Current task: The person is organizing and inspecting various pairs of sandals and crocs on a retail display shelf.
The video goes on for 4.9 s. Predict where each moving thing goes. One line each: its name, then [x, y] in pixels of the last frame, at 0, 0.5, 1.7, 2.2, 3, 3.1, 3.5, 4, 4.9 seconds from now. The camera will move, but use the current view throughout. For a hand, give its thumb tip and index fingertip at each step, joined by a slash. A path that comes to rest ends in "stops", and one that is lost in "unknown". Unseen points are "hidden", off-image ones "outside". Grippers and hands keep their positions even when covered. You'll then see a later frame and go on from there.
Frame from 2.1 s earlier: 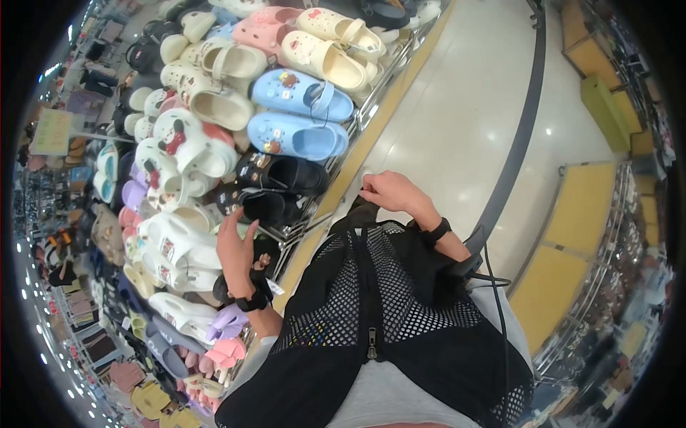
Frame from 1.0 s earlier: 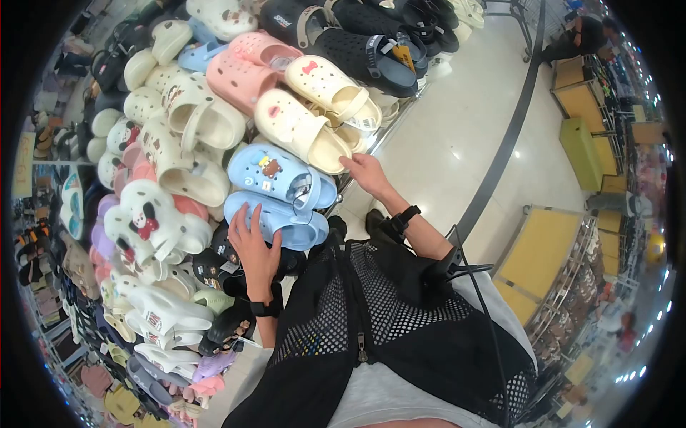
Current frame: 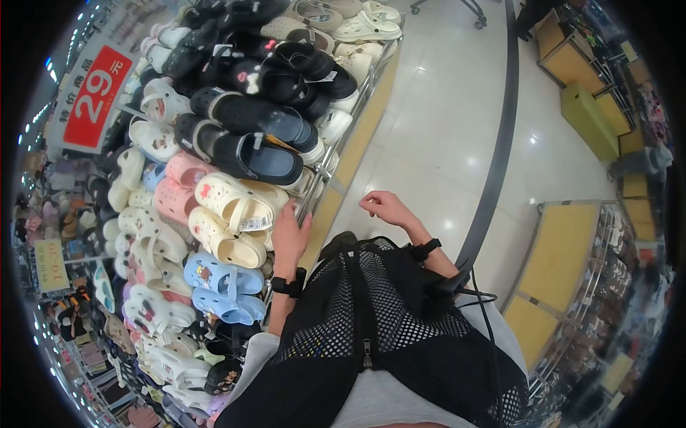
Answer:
left hand: [310, 214]/[295, 202] [316, 148]/[308, 126] [309, 71]/[300, 53] [334, 35]/[327, 19] [381, 12]/[376, 1] [376, 12]/[371, 3] [370, 9]/[367, 3] stops
right hand: [357, 201]/[360, 204] [357, 136]/[359, 137] [309, 63]/[321, 59] [406, 47]/[416, 52] [419, 28]/[423, 33] [415, 23]/[420, 29] [397, 24]/[406, 31] [398, 19]/[405, 24] [398, 18]/[402, 23]

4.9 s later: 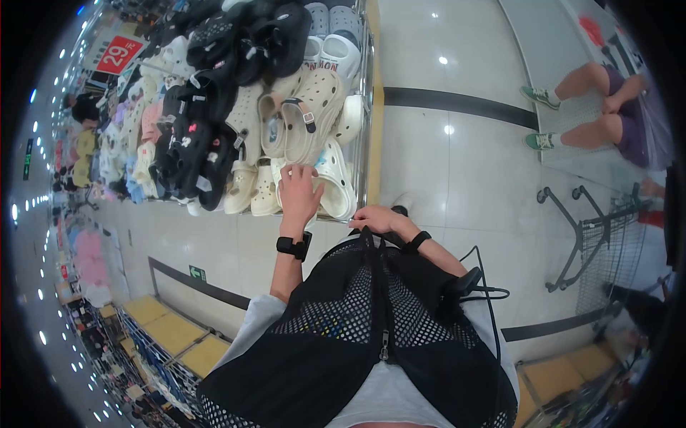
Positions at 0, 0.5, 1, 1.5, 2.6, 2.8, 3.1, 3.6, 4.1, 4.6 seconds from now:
left hand: [321, 184]/[314, 171] [317, 182]/[310, 173] [318, 186]/[312, 171] [314, 185]/[309, 172] outside outside outside outside stops
right hand: [348, 222]/[360, 225] [375, 196]/[390, 196] [464, 143]/[466, 149] [450, 119]/[452, 124] [439, 39]/[441, 44] [441, 29]/[443, 34] [424, 4]/[428, 8] outside outside outside

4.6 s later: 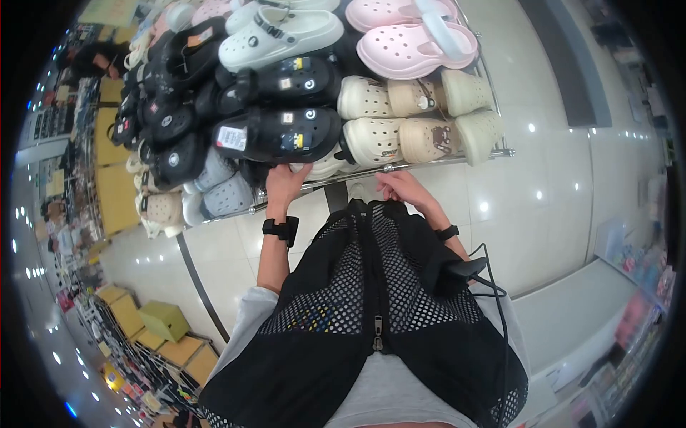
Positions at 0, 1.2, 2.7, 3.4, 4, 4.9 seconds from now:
left hand: [312, 161]/[294, 161] [291, 211]/[283, 190] [300, 210]/[294, 194] [322, 200]/[321, 187] [416, 178]/[420, 165] [474, 131]/[458, 111]
right hand: [376, 171]/[379, 188] [344, 182]/[349, 171] [349, 189]/[352, 169] [386, 195]/[390, 185] [453, 189]/[451, 186] [518, 175]/[514, 174]

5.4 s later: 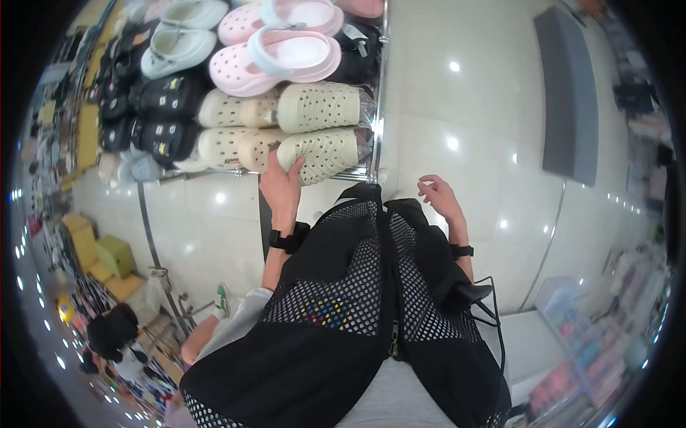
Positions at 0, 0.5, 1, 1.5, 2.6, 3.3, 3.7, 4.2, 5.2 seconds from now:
left hand: [302, 155]/[281, 149] [328, 179]/[279, 175] [394, 181]/[352, 180] [408, 93]/[390, 82] [390, 58]/[379, 62] [392, 38]/[373, 51] outside outside outside
right hand: [419, 181]/[420, 178] [445, 151]/[443, 148] [467, 134]/[463, 132] [465, 97]/[463, 97] outside outside outside outside outside

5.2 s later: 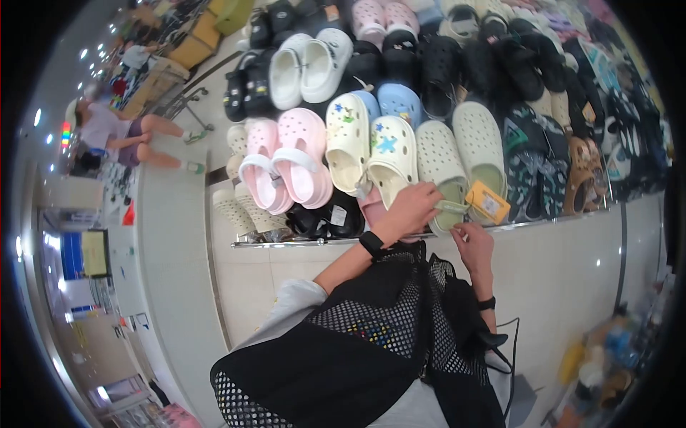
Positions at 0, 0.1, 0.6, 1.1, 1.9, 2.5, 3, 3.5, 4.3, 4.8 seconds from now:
right hand: [451, 226]/[457, 225] [451, 226]/[455, 224] [453, 225]/[452, 223] [454, 228]/[452, 225] [452, 227]/[454, 226] [452, 230]/[455, 228] [455, 228]/[456, 224] [455, 228]/[454, 218] [461, 219]/[470, 212] [453, 216]/[464, 211]

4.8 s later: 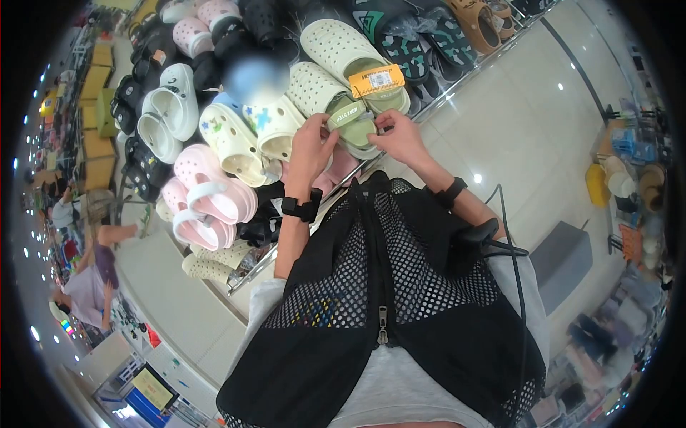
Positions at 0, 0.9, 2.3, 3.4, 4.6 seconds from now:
pale green perforated clog: [331, 106] [331, 104] [327, 98] [320, 88] [318, 89]
left hand: [338, 127]/[328, 117] [335, 127]/[328, 117] [342, 136]/[340, 118] [389, 108]/[388, 100] [384, 110]/[386, 97]
right hand: [368, 133]/[379, 122] [365, 138]/[389, 157] [399, 103]/[400, 111] [396, 102]/[399, 112] [393, 100]/[396, 110]

